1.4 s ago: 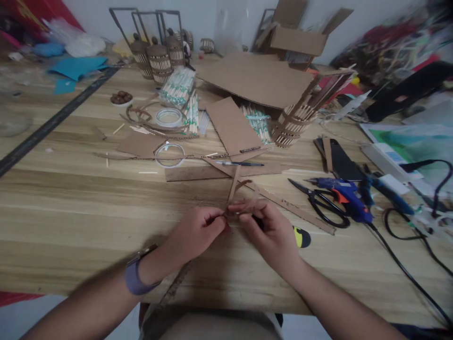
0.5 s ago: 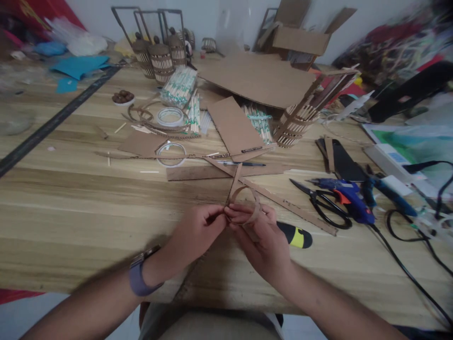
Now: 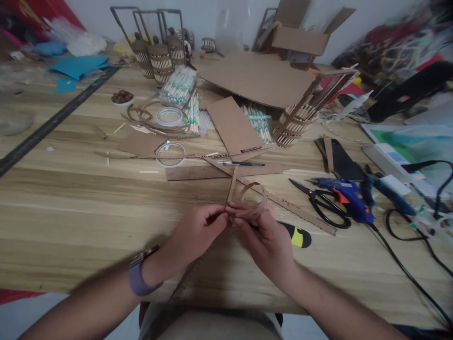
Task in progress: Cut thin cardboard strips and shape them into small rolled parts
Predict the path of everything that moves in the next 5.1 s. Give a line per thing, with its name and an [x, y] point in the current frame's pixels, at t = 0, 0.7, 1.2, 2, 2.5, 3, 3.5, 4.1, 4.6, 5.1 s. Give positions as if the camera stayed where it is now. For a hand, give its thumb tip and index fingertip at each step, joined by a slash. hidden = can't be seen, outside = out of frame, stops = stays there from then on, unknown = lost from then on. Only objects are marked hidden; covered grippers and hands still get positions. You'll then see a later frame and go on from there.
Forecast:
thin corrugated cardboard strip: [226, 215] [225, 215] [225, 214] [227, 216] [227, 216] [225, 225] [252, 175] [223, 185] [217, 179] [212, 175]
curled brown paper strip: [256, 191] [254, 189] [260, 190] [259, 189] [260, 190] [248, 200] [301, 89] hidden hidden hidden
left hand: [228, 215]/[239, 219] [223, 215]/[231, 227] [222, 216]/[232, 228] [228, 215]/[234, 226] [226, 217]/[231, 228] [232, 222]/[231, 233] [186, 174]/[211, 169] [238, 211]/[234, 217] [236, 210]/[230, 220] [234, 205]/[230, 208]
right hand: [238, 218]/[231, 215] [236, 219]/[229, 217] [239, 219]/[231, 215] [242, 219]/[233, 212] [242, 217]/[235, 211] [240, 219]/[234, 209] [293, 174]/[281, 176] [233, 225]/[228, 195] [236, 225]/[228, 199] [244, 227]/[247, 233]

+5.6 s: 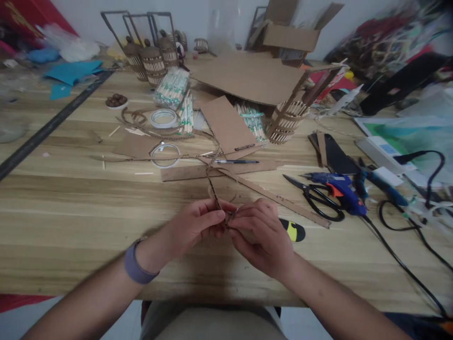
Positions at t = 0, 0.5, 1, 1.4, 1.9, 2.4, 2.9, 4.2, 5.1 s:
thin corrugated cardboard strip: [210, 175] [222, 172] [238, 167] [228, 169] [214, 179] [223, 170] [211, 181] [223, 172] [236, 169]
left hand: [230, 214]/[234, 210] [227, 217]/[220, 230] [222, 222]/[223, 228] [218, 225]/[216, 232] [219, 223]/[217, 230] [219, 222]/[217, 231] [217, 225]/[213, 233] [226, 221]/[230, 216] [219, 218]/[234, 216]
right hand: [233, 226]/[228, 231] [234, 217]/[232, 222] [228, 220]/[227, 226] [228, 221]/[228, 229] [232, 217]/[230, 225] [229, 219]/[225, 223] [225, 222]/[222, 227] [238, 217]/[236, 222] [231, 219]/[228, 227]

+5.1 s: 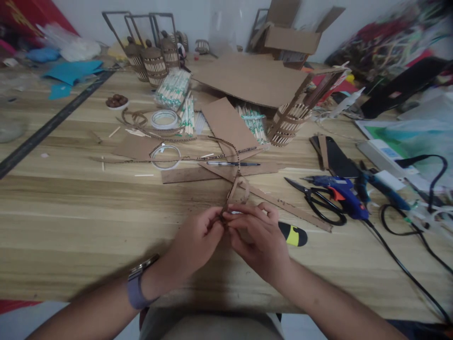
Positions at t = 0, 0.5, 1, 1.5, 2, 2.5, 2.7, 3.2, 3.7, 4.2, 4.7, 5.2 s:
left hand: [220, 222]/[235, 219] [222, 219]/[234, 210] [222, 217]/[237, 207] [221, 219]/[235, 205] [221, 216]/[233, 203] [217, 217]/[230, 206] [220, 215]/[231, 202] [217, 214]/[227, 205] [216, 214]/[228, 205] [220, 209]/[229, 201] [222, 214]/[232, 201] [218, 214]/[229, 200]
right hand: [232, 223]/[230, 231] [231, 223]/[228, 231] [236, 222]/[232, 230] [233, 225]/[228, 233] [237, 225]/[232, 233] [235, 227]/[229, 236] [238, 226]/[232, 234] [235, 231]/[228, 238] [238, 232]/[230, 237] [227, 231]/[227, 219] [230, 223]/[222, 225] [235, 219]/[229, 222]

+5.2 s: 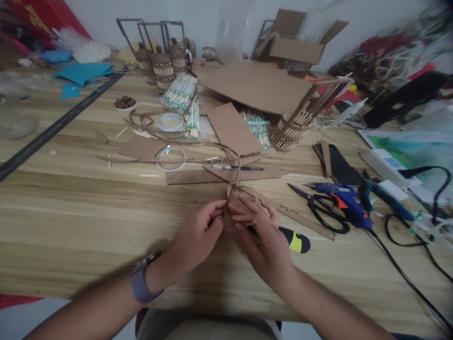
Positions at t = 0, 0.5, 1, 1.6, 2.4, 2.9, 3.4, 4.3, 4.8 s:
thin corrugated cardboard strip: [236, 179] [234, 182] [236, 184] [234, 186] [232, 188] [232, 188] [232, 190] stops
curled brown paper strip: [248, 199] [245, 204] [251, 205] [252, 205] [250, 208] [251, 211] [254, 215] [261, 219] [257, 224]

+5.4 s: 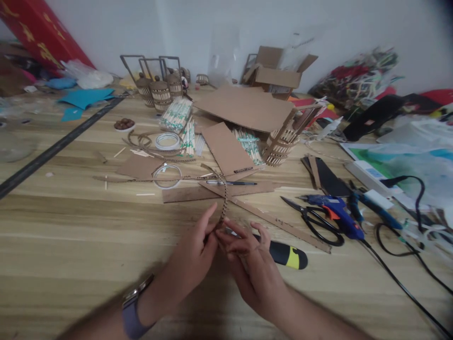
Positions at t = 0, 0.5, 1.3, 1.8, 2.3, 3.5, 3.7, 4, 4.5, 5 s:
thin corrugated cardboard strip: [224, 210] [229, 213] [236, 209] [239, 209] [234, 193] [157, 179] stops
curled brown paper strip: [251, 243] [264, 229] [295, 215] [271, 215] [257, 213] [271, 184] [274, 186] [237, 157] stops
black and yellow utility knife: [272, 250] [272, 250] [272, 250] [272, 250] [272, 250] [272, 250] [272, 250] [272, 250] [264, 249] [259, 262]
long narrow cardboard piece: [265, 216] [265, 216] [265, 216] [265, 216] [265, 216] [265, 216] [265, 216] [265, 216] [266, 218] [274, 209]
left hand: [214, 233]/[216, 205] [218, 229]/[222, 209] [219, 230]/[218, 206] [238, 253]/[231, 272] [235, 209]/[231, 213] [188, 224]/[192, 232] [175, 202]/[177, 208] [194, 209]/[194, 214] [232, 200]/[237, 204] [220, 203]/[220, 212]
right hand: [235, 249]/[227, 255] [254, 235]/[248, 238] [291, 219]/[284, 226] [278, 209]/[272, 213] [280, 210]/[271, 217] [276, 216]/[264, 220] [294, 188]/[284, 191] [279, 167]/[283, 147] [267, 263]/[257, 247] [271, 264]/[257, 255]

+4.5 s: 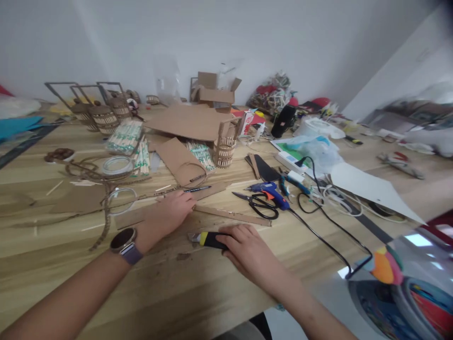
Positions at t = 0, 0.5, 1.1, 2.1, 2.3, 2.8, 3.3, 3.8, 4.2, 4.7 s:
black and yellow utility knife: [219, 241] [217, 254] [226, 214] [221, 204] [220, 204] [224, 203] stops
long narrow cardboard piece: [219, 213] [226, 204] [204, 227] [204, 237] stops
long wider cardboard piece: [180, 199] [180, 199] [180, 199] [177, 199] [172, 198] [205, 221] [197, 235] [201, 221] [202, 224] [199, 228]
left hand: [189, 207]/[195, 209] [177, 212]/[180, 221] [162, 237]/[167, 234] [157, 211]/[161, 207] [159, 199]/[159, 209] [175, 229]/[178, 223] [155, 253]/[163, 236] [150, 240]/[159, 227] [145, 239]/[155, 227] [143, 243]/[158, 227]
right hand: [225, 252]/[215, 241] [227, 251]/[216, 248] [233, 212]/[221, 209] [226, 199]/[213, 199] [226, 201]/[213, 199] [246, 217]/[241, 207] [236, 235]/[231, 226] [244, 228]/[243, 220] [242, 229]/[240, 219] [242, 228]/[239, 219]

